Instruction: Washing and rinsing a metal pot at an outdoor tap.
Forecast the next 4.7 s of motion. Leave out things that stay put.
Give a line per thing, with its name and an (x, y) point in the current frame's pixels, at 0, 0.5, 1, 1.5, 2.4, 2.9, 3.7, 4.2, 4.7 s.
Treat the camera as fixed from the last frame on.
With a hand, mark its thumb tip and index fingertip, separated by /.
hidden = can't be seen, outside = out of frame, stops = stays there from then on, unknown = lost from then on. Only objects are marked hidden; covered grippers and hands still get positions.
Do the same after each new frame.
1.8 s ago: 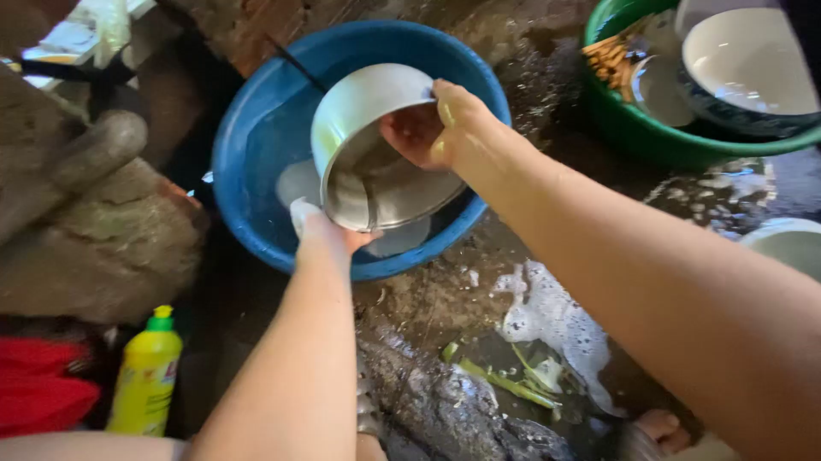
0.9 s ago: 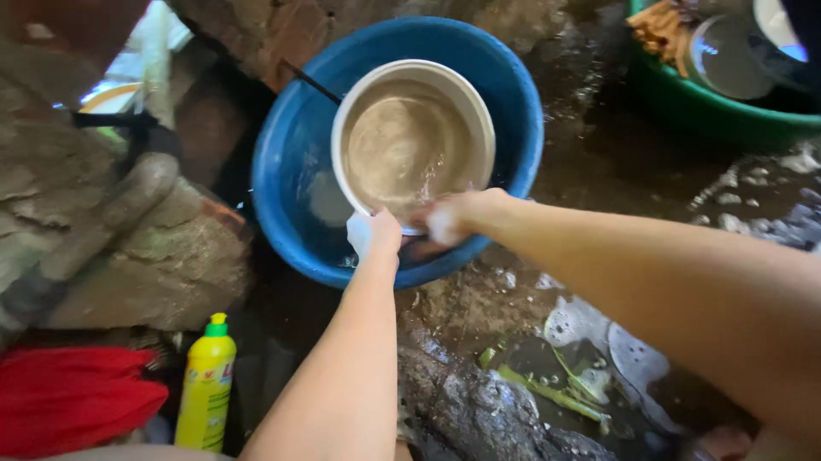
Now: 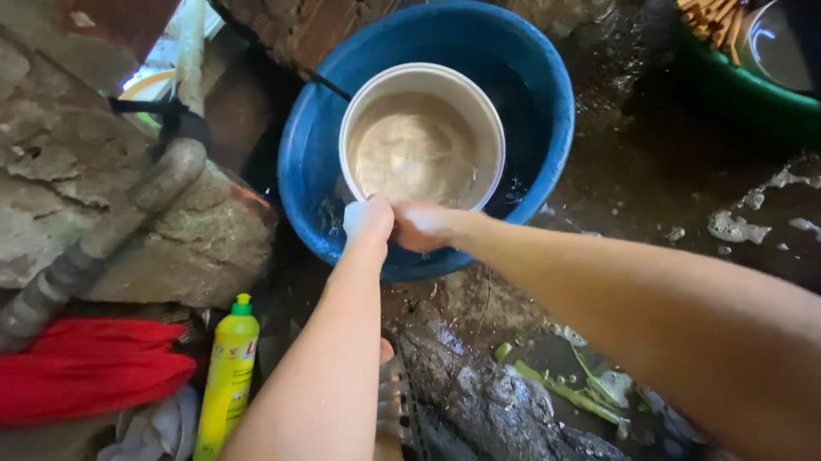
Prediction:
round metal pot: (422, 145) (429, 138) (440, 146) (431, 152) (454, 162) (456, 157) (441, 155) (437, 140) (442, 144)
left hand: (375, 195)/(377, 206) (395, 193)/(390, 199) (400, 199)/(403, 203) (390, 200)/(402, 202) (397, 210)/(391, 202) (397, 204)/(393, 204) (387, 201)/(381, 204) (407, 204)/(404, 200) (411, 197)/(399, 200)
right hand: (394, 234)/(382, 225) (406, 226)/(400, 225) (407, 238)/(402, 228) (423, 231)/(411, 231) (421, 227)/(438, 224) (425, 222)/(440, 210) (383, 237)/(384, 220) (397, 231)/(399, 225) (405, 229)/(404, 222)

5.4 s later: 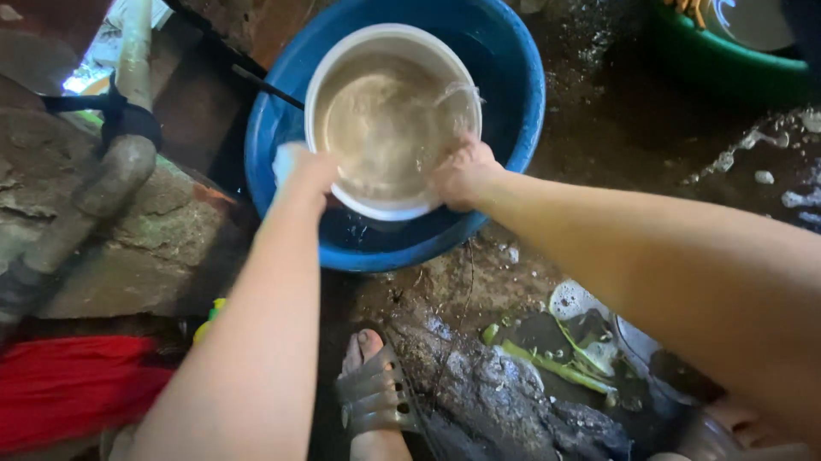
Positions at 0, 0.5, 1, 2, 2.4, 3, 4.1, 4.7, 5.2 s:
round metal pot: (394, 122) (394, 131) (410, 153) (332, 41) (270, 32) outside outside outside outside
left hand: (343, 156)/(337, 150) (355, 184)/(356, 177) (363, 173)/(371, 166) outside outside outside unknown
right hand: (457, 198)/(451, 196) (402, 169)/(411, 168) (479, 120)/(480, 111) (348, 152)/(349, 158) (329, 150)/(322, 136) (313, 92)/(298, 87) (325, 64)/(299, 43) (357, 91)/(341, 76) (363, 93)/(352, 87)

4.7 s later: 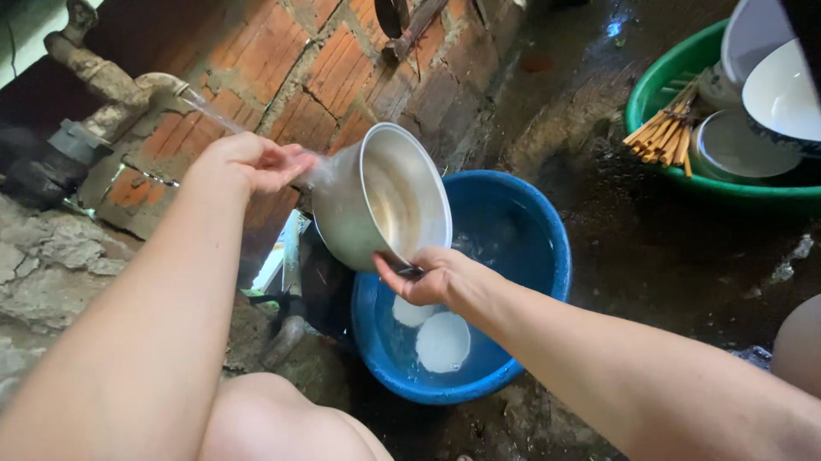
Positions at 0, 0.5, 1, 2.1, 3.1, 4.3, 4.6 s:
round metal pot: (381, 200) (394, 200) (397, 227) (425, 200) (388, 228) (374, 245) (379, 240)
left hand: (284, 156)/(298, 150) (300, 166)/(310, 164) (303, 175)/(311, 167) (446, 242)/(445, 266) (422, 264)/(416, 263) (396, 259)/(383, 254) (403, 274)/(399, 275)
right hand: (397, 257)/(388, 248) (405, 253)/(397, 250) (419, 247)/(440, 232) (449, 229)/(482, 174) (420, 242)/(440, 207) (412, 257)/(433, 215) (411, 252)/(426, 219)

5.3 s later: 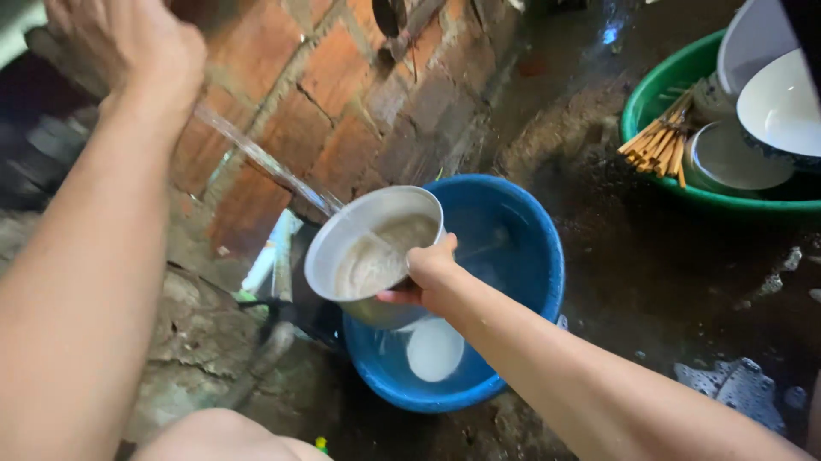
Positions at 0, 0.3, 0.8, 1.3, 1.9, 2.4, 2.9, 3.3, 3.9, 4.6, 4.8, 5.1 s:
round metal pot: (376, 254) (380, 246) (389, 241) (416, 217) (464, 226) (469, 233) (479, 223) (492, 214) (496, 210) (486, 193) (471, 219) (491, 206)
left hand: (151, 31)/outside (114, 33)/(117, 10) (273, 125)/(247, 87) (428, 277)/(428, 258) (435, 284)/(413, 285) (438, 286)/(409, 281) (452, 280)/(440, 275) (464, 273)/(437, 268) (473, 269)/(450, 266) (453, 245)/(446, 246) (440, 250)/(440, 236) (434, 227)/(437, 234)
right hand: (416, 239)/(423, 240) (416, 236)/(438, 233) (423, 237)/(446, 226) (479, 208)/(490, 142) (437, 291)/(444, 294) (464, 297)/(463, 291) (505, 285)/(516, 267) (516, 285)/(527, 286) (544, 251)/(553, 236) (457, 304)/(460, 304) (554, 294)/(522, 271) (531, 294)/(511, 284)

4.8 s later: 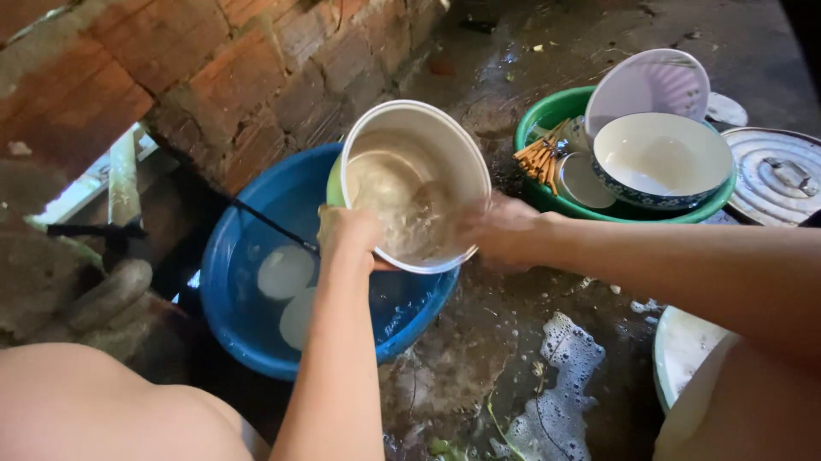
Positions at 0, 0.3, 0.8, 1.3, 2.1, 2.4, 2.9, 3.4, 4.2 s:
round metal pot: (410, 186) (436, 174) (461, 190) (475, 200) (477, 209) (469, 204) (467, 199) (483, 207) (451, 205)
left hand: (374, 213)/(370, 199) (377, 185)/(370, 196) (415, 217)/(426, 217) (431, 225)/(408, 229) (424, 237)/(406, 247) (423, 231)/(400, 238) (435, 233)/(429, 228) (443, 241)/(407, 247) (415, 232)/(423, 237)
right hand: (478, 270)/(446, 247) (460, 267)/(440, 258) (452, 251)/(468, 271) (437, 264)/(460, 280) (442, 263)/(436, 244) (481, 247)/(473, 222) (463, 253)/(476, 225) (456, 237)/(461, 204) (427, 272)/(421, 265)

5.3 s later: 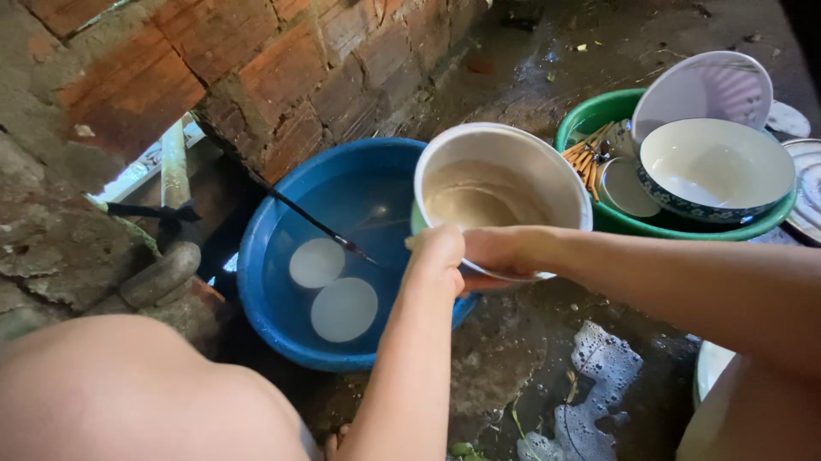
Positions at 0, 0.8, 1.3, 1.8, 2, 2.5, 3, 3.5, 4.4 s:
round metal pot: (502, 201) (432, 190) (419, 201) (402, 206) (398, 211) (391, 161) (403, 186) (410, 187) (434, 188)
left hand: (455, 229)/(447, 229) (384, 245)/(366, 242) (385, 237)/(358, 222) (375, 242)/(362, 235) (363, 241)/(359, 228) (377, 235)/(363, 233) (371, 237)/(375, 240) (362, 225)/(364, 234) (385, 227)/(385, 239)
right hand: (473, 260)/(493, 249) (435, 267)/(436, 234) (436, 276)/(436, 267) (395, 262)/(388, 269) (399, 305)/(387, 290) (405, 270)/(405, 270) (471, 255)/(445, 235) (456, 257)/(437, 239) (439, 264)/(454, 239)

